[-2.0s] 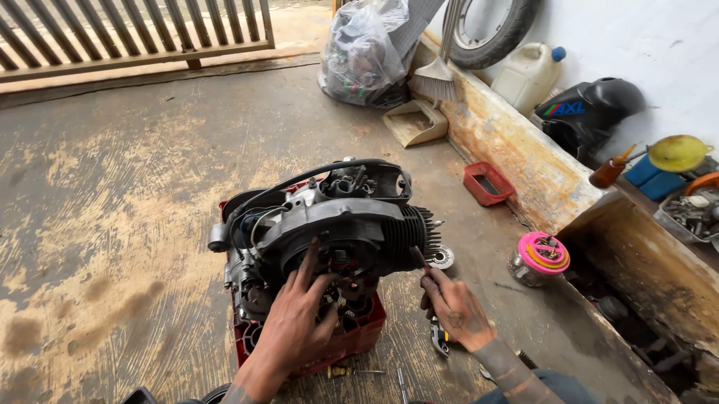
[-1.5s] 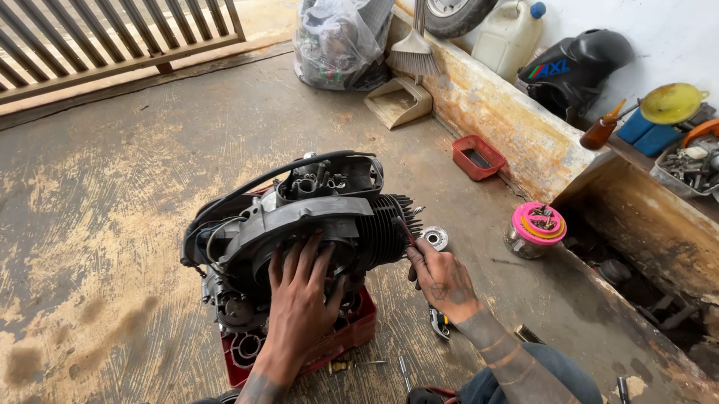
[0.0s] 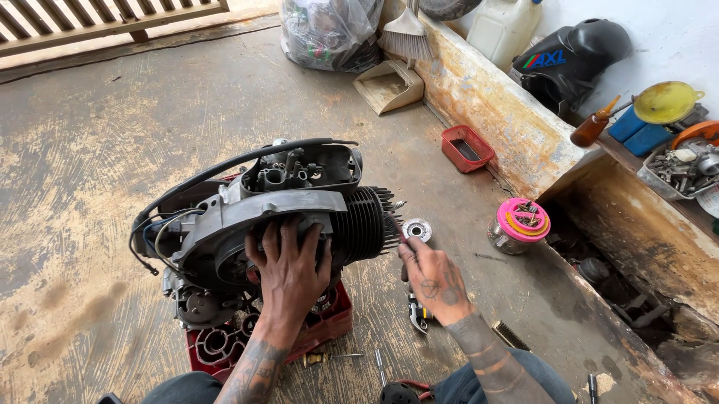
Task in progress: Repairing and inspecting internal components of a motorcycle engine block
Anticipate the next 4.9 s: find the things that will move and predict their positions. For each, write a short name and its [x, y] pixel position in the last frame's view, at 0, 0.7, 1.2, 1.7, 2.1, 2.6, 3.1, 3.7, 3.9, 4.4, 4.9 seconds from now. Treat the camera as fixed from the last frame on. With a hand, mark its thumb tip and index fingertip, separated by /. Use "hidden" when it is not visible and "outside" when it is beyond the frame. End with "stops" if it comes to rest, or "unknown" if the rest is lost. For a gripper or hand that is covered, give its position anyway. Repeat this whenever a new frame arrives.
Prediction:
motorcycle engine block: [270, 227] [265, 233] [254, 240] stops
red-handled metal file: [408, 247] [360, 241] [325, 238] [334, 241] [337, 240] [341, 240] [345, 238] [345, 238] [345, 236] [341, 244] [338, 245]
left hand: [327, 240]/[318, 229] [265, 280]/[248, 248] [255, 317]/[231, 267] [265, 306]/[231, 255] stops
right hand: [403, 243]/[400, 255] [354, 244]/[359, 259] [321, 242]/[320, 246] [324, 242]/[321, 239] [330, 245]/[333, 254] [332, 245]/[338, 254] [341, 240]/[355, 261] [341, 242]/[357, 261] [341, 241]/[357, 260] [335, 251]/[342, 260] [331, 246]/[338, 263]

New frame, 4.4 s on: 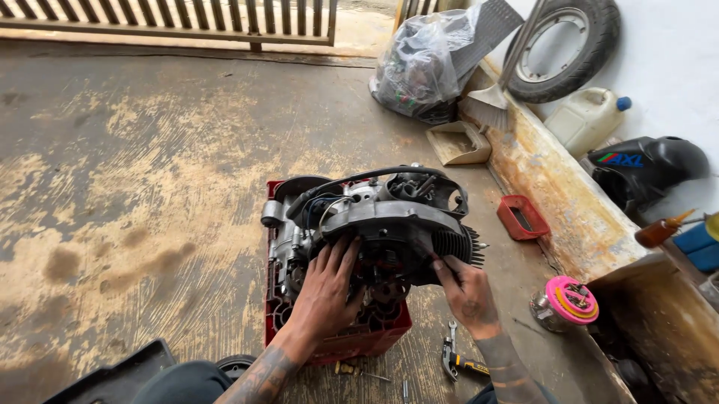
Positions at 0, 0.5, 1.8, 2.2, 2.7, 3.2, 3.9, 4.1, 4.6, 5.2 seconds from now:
right hand: [437, 264]/[438, 275] [436, 259]/[433, 276] [430, 257]/[428, 268] [430, 260]/[428, 268] [429, 264]/[425, 261] [423, 269]/[423, 269] [433, 261]/[429, 261] [429, 265]/[422, 261] [431, 265]/[427, 265] [434, 262]/[428, 257]

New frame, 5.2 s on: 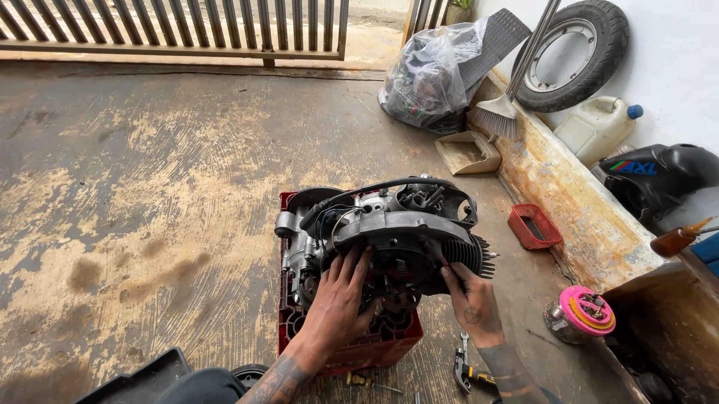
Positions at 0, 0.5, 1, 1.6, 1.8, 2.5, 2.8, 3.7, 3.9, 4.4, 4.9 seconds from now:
right hand: [444, 272]/[438, 267] [445, 271]/[440, 276] [442, 276]/[435, 269] [443, 275]/[441, 281] [450, 268]/[451, 285] [446, 271]/[451, 287] [449, 269]/[445, 280] [448, 266]/[445, 277] [438, 273]/[437, 276] [443, 268]/[441, 269] [443, 268]/[440, 264]

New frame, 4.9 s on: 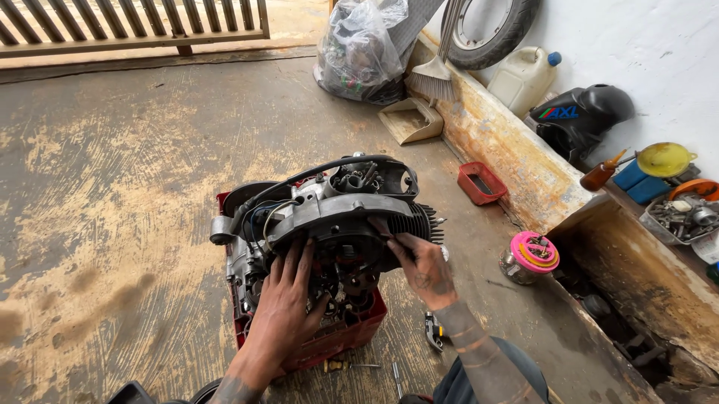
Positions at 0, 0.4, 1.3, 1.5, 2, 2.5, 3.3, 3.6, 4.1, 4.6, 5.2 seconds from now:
red-handled metal file: [397, 241] [400, 242] [400, 240] [392, 246] [398, 244] [399, 244] [397, 252] [406, 259] [388, 261] [408, 270] [407, 263]
left hand: [328, 297]/[307, 241] [329, 297]/[307, 241] [331, 298]/[308, 240] [334, 297]/[308, 241] [333, 298]/[307, 241] [332, 298]/[308, 241] [331, 299]/[308, 243] [332, 300]/[307, 243] [330, 306]/[304, 247] [340, 312]/[315, 249] [332, 321]/[314, 257]
right hand: [390, 245]/[387, 242] [392, 245]/[390, 243] [392, 246]/[392, 251] [385, 251]/[383, 250] [391, 249]/[384, 237] [394, 249]/[386, 241] [390, 255]/[397, 267] [399, 262]/[406, 274] [379, 264]/[385, 277] [404, 274]/[405, 283] [402, 266]/[409, 277]

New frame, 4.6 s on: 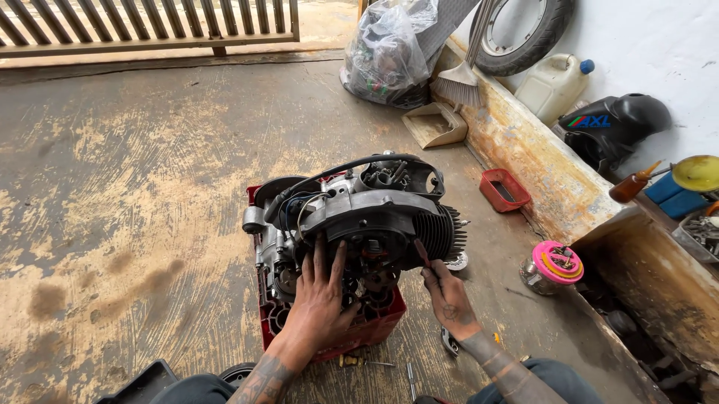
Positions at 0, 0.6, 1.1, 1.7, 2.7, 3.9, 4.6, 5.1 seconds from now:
red-handled metal file: [429, 268] [428, 261] [425, 254] [428, 255] [424, 251] [430, 256] [429, 260] [425, 283]
left hand: [361, 304]/[340, 241] [353, 312]/[339, 249] [356, 311]/[341, 247] [352, 312]/[340, 256] [352, 315]/[339, 258] [347, 317]/[336, 265] stops
right hand: [425, 271]/[426, 281] [423, 264]/[430, 275] [421, 259]/[422, 271] [424, 258]/[422, 270] [420, 256]/[418, 268] [424, 257]/[420, 261] [423, 264]/[422, 269] [411, 262]/[414, 270]

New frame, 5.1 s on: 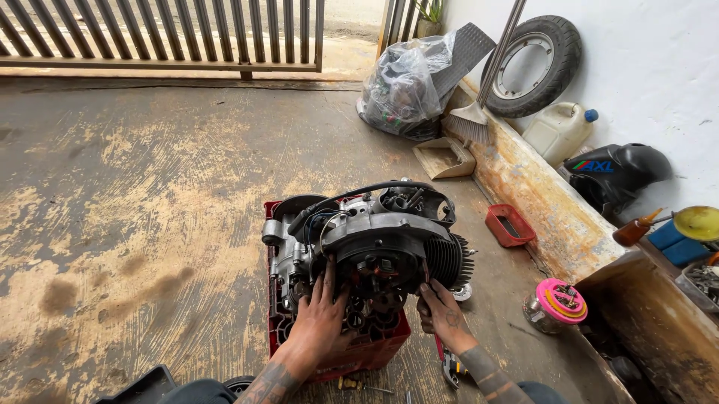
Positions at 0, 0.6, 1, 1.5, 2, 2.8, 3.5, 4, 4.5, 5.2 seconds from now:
red-handled metal file: [433, 306] [431, 304] [434, 298] [435, 312] [434, 318] [426, 318] [423, 323] [411, 344] [414, 343] [451, 306]
right hand: [420, 284]/[422, 293] [417, 280]/[422, 291] [427, 282]/[421, 294] [425, 293]/[423, 305] [426, 300]/[423, 313] [422, 319]/[418, 320] [420, 306]/[416, 317] [402, 319]/[400, 330] [404, 319]/[398, 328] [443, 293]/[440, 305]

